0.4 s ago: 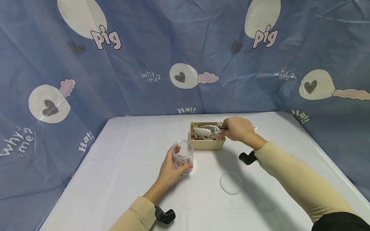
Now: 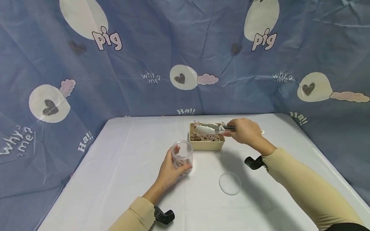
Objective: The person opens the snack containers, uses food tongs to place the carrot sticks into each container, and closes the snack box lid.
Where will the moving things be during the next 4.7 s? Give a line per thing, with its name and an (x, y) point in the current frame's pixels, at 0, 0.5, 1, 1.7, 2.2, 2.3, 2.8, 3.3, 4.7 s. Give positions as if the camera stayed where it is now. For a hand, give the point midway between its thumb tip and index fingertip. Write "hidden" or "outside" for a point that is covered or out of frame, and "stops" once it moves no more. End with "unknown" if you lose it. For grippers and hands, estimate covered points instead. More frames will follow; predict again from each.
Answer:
white-tipped food tongs: (220, 129) (224, 127) (225, 125) (220, 129) (214, 137) (213, 137) (213, 143) (214, 143) (218, 132)
bunch of pinkish snack sticks: (197, 124) (197, 120) (196, 117) (186, 121) (179, 132) (178, 133) (179, 143) (179, 143) hidden
right hand: (222, 132) (225, 129) (227, 128) (221, 131) (216, 138) (216, 140) (214, 145) (214, 146) (223, 136)

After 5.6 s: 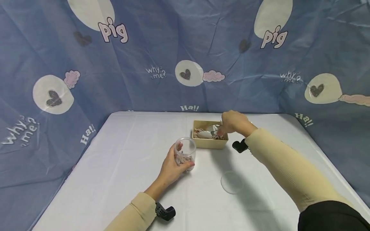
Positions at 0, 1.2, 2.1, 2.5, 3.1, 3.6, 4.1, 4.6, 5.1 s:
white-tipped food tongs: (215, 132) (225, 125) (230, 123) (230, 123) (225, 124) (219, 128) (217, 132) (216, 138) (217, 142)
bunch of pinkish snack sticks: hidden (201, 123) (201, 118) (199, 116) (189, 118) (183, 122) (180, 128) (178, 135) (179, 140)
right hand: (218, 133) (226, 128) (230, 126) (230, 125) (225, 127) (220, 130) (219, 134) (218, 140) (218, 143)

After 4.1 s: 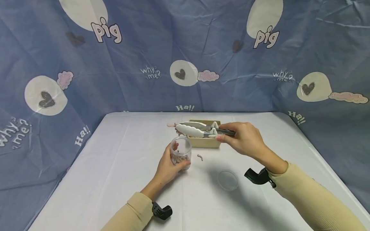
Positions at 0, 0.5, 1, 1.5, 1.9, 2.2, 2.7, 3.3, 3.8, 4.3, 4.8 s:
white-tipped food tongs: (212, 131) (210, 137) (211, 140) (212, 141) (212, 140) (214, 137) (223, 127) (217, 129) (212, 129) (209, 128) (215, 126)
bunch of pinkish snack sticks: (175, 127) (173, 135) (175, 140) (176, 141) (180, 150) hidden hidden hidden hidden hidden hidden
right hand: (213, 133) (212, 139) (213, 142) (213, 143) (213, 142) (215, 136) (223, 130) (216, 128) (213, 132) (209, 133) (214, 130)

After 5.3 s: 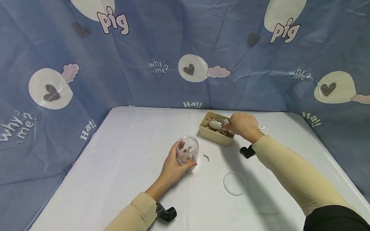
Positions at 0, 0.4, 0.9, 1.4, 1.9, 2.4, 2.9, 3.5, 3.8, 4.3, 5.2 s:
white-tipped food tongs: (224, 124) (225, 124) (227, 125) (230, 125) (233, 123) (238, 121) (241, 119) (241, 119) (240, 119) (234, 119) (222, 124)
bunch of pinkish snack sticks: hidden hidden (210, 121) (210, 120) (212, 118) (217, 111) (219, 107) (219, 107) (217, 106) (211, 106) (195, 112)
right hand: (225, 128) (226, 128) (228, 129) (232, 129) (235, 129) (237, 126) (239, 124) (239, 125) (238, 124) (232, 123) (223, 131)

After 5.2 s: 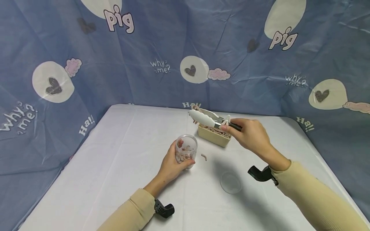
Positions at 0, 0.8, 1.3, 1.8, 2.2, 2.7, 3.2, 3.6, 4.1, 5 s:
white-tipped food tongs: (222, 124) (214, 131) (212, 136) (212, 140) (213, 142) (214, 142) (214, 142) (214, 143) (219, 139) (234, 128)
bunch of pinkish snack sticks: (195, 112) (184, 120) (183, 126) (184, 132) (184, 134) (184, 135) (185, 136) (185, 150) hidden hidden
right hand: (223, 130) (213, 134) (211, 140) (210, 143) (211, 145) (212, 145) (212, 145) (213, 146) (218, 141) (233, 134)

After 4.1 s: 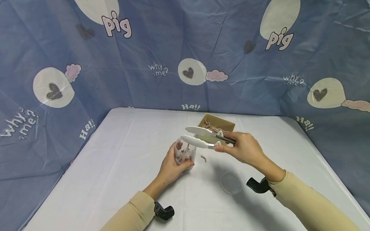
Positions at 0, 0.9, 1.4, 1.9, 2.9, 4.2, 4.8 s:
white-tipped food tongs: (217, 140) (232, 128) (224, 129) (220, 129) (230, 124) (233, 121) (222, 128)
bunch of pinkish snack sticks: hidden hidden hidden hidden (210, 118) (206, 111) (189, 119)
right hand: (215, 142) (231, 134) (223, 134) (221, 132) (229, 129) (232, 128) (218, 131)

